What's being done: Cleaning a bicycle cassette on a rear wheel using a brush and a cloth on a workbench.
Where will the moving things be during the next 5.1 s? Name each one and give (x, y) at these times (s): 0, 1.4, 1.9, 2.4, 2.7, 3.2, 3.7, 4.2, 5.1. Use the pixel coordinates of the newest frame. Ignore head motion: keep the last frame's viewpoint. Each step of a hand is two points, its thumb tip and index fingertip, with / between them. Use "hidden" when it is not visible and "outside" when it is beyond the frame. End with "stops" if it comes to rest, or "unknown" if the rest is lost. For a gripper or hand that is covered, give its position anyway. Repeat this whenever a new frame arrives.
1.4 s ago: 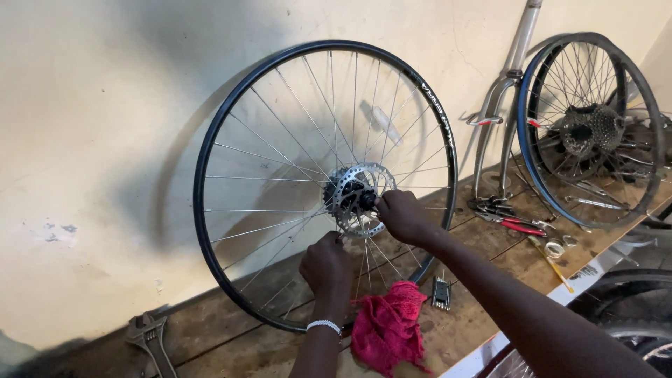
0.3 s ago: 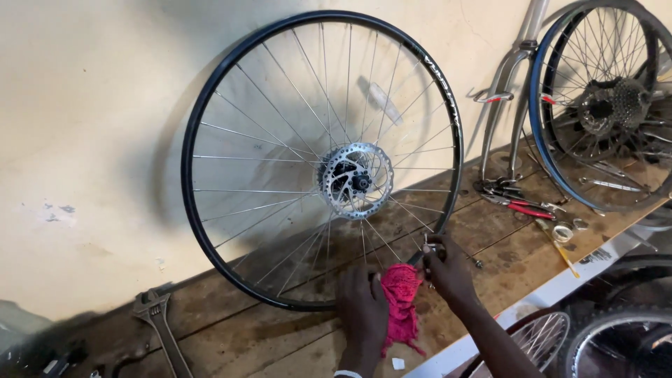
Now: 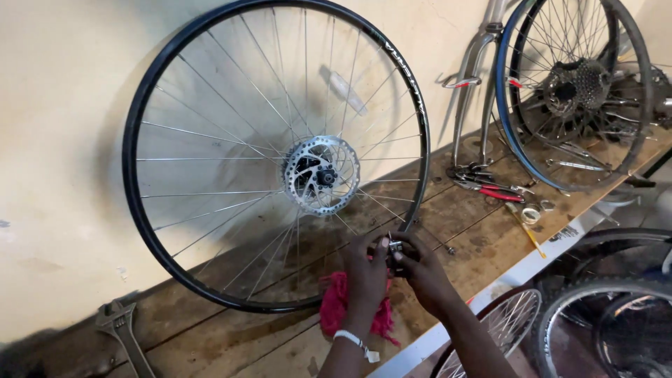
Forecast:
black bicycle rear wheel with cassette: (284, 158) (284, 158) (284, 158) (284, 158) (284, 158) (313, 165) (311, 164) (320, 228) (314, 227)
red cloth: (341, 310) (341, 310) (381, 276) (445, 210) (437, 209) (437, 216) stops
black folding multi-tool: (395, 257) (415, 260) (413, 269) stops
left hand: (384, 239)/(388, 233) (424, 261)/(431, 257) (372, 271)/(366, 262) (347, 244)/(353, 252) (229, 274)/(233, 277) (146, 224)/(166, 248) (37, 251)/(103, 265) (27, 292)/(49, 283) (87, 273)/(87, 245)
right hand: (394, 256)/(389, 237) (435, 267)/(438, 263) (386, 293)/(388, 250) (452, 217)/(466, 196) (447, 194)/(457, 201) (464, 146)/(435, 166) (507, 141)/(450, 170) (493, 200)/(469, 201) (453, 167)/(445, 167)

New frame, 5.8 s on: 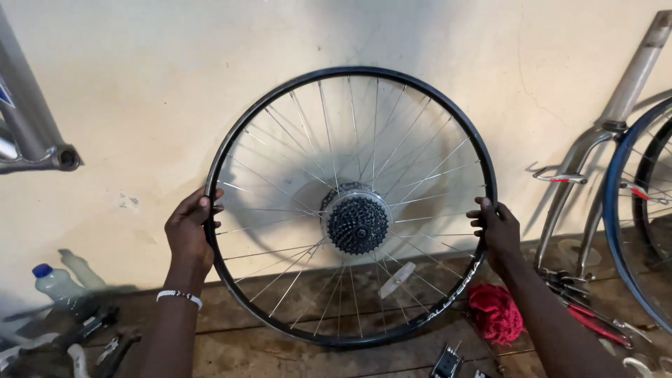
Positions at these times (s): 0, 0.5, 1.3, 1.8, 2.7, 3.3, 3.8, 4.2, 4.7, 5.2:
black bicycle rear wheel with cassette: (352, 208) (350, 195) (341, 190) stops
yellow toothbrush: outside outside outside outside (668, 376) (611, 351) (443, 319) (392, 315) (403, 342) (402, 235)
small round white cap: (636, 369) (636, 369) (636, 369) (636, 369) (627, 365) (553, 343) (418, 324) (366, 317) (365, 335) (362, 343)
left hand: (207, 200)/(208, 188) (209, 193)/(208, 180) (285, 275)/(294, 273) outside (654, 377)/(635, 348) (572, 350)/(583, 333) (413, 340)/(425, 313) (363, 331)/(365, 306) (367, 346)/(370, 330) (348, 248)/(310, 222)
right hand: (484, 198)/(478, 200) (482, 190)/(473, 196) (510, 282)/(506, 283) outside outside (634, 354)/(636, 350) (466, 316)/(465, 315) (404, 309)/(408, 313) (426, 347)/(419, 345) (409, 246)/(411, 249)

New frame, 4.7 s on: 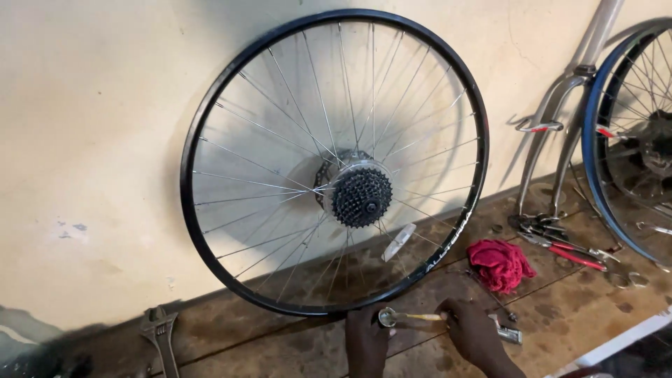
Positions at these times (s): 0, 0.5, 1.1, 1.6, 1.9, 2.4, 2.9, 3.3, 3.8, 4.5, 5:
black bicycle rear wheel with cassette: (338, 168) (338, 168) (343, 180) (348, 181) (346, 181) (346, 180) (345, 183) (344, 185) (342, 181) (348, 178) (347, 178)
yellow toothbrush: (422, 316) (421, 215) (379, 183) (384, 188) (378, 193) (388, 188) (411, 178) (398, 190) (406, 206) (418, 180) (421, 182)
left hand: (393, 329)/(391, 312) (371, 239)/(328, 219) (385, 216)/(344, 172) (386, 211)/(357, 176) (385, 212)/(355, 175) (386, 212)/(355, 176) (382, 216)/(354, 180) (380, 215)/(354, 179) stops
right hand: (446, 316)/(438, 316) (434, 226)/(431, 227) (392, 178)/(399, 178) (391, 184)/(398, 186) (385, 189)/(391, 189) (398, 188)/(407, 193) (424, 178)/(434, 181) (407, 195)/(411, 197) (415, 209)/(419, 211) (410, 188)/(400, 205) (388, 200)/(392, 206)

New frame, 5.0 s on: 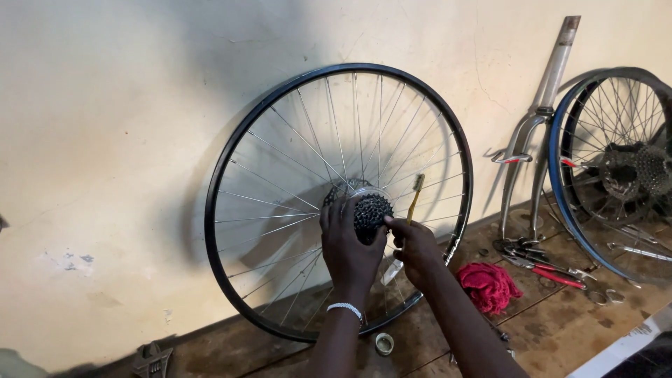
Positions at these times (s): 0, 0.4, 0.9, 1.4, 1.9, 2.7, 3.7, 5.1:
yellow toothbrush: (414, 203) (412, 205) (411, 203) (411, 201) (412, 202) (400, 218) (391, 198) (392, 217)
right hand: (385, 220)/(389, 225) (384, 215)/(388, 223) (385, 211)/(391, 222) (387, 212)/(391, 222) (392, 209)/(392, 222) (405, 215)/(409, 228) (399, 192)/(412, 204) (400, 222)/(391, 239)

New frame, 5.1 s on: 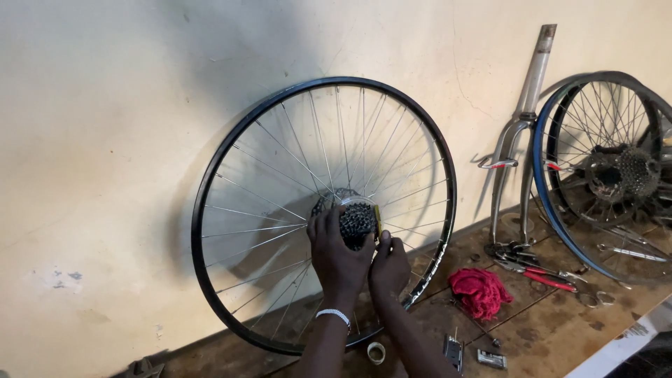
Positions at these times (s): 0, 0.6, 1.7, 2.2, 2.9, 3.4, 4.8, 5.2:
yellow toothbrush: (378, 225) (379, 219) (379, 219) (377, 212) (388, 236) (371, 229) (377, 218) (379, 229)
right hand: (386, 230)/(379, 247) (389, 218)/(387, 234) (388, 217)/(386, 234) (383, 210)/(391, 216) (399, 241)/(394, 261) (377, 223)/(386, 227) (388, 210)/(397, 211) (389, 227)/(397, 236)

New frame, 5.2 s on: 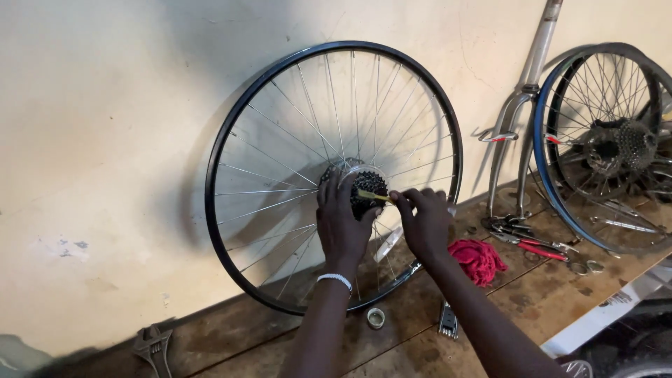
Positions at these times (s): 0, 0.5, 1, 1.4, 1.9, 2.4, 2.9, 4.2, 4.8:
yellow toothbrush: (381, 197) (410, 277) (401, 315) (397, 318) (397, 318) (401, 298) (395, 192) (386, 187) (395, 182)
left hand: (379, 212)/(354, 173) (373, 326)/(363, 308) (372, 331)/(383, 311) (373, 331)/(378, 310) (375, 324)/(371, 307) (357, 331)/(358, 311) (376, 211)/(358, 171) (382, 212)/(367, 173) (381, 210)/(366, 173)
right hand: (390, 195)/(398, 204) (425, 281)/(423, 289) (409, 312)/(416, 311) (403, 312)/(412, 316) (404, 308)/(412, 318) (412, 305)/(411, 306) (407, 202)/(400, 196) (398, 185)/(399, 184) (406, 183)/(408, 184)

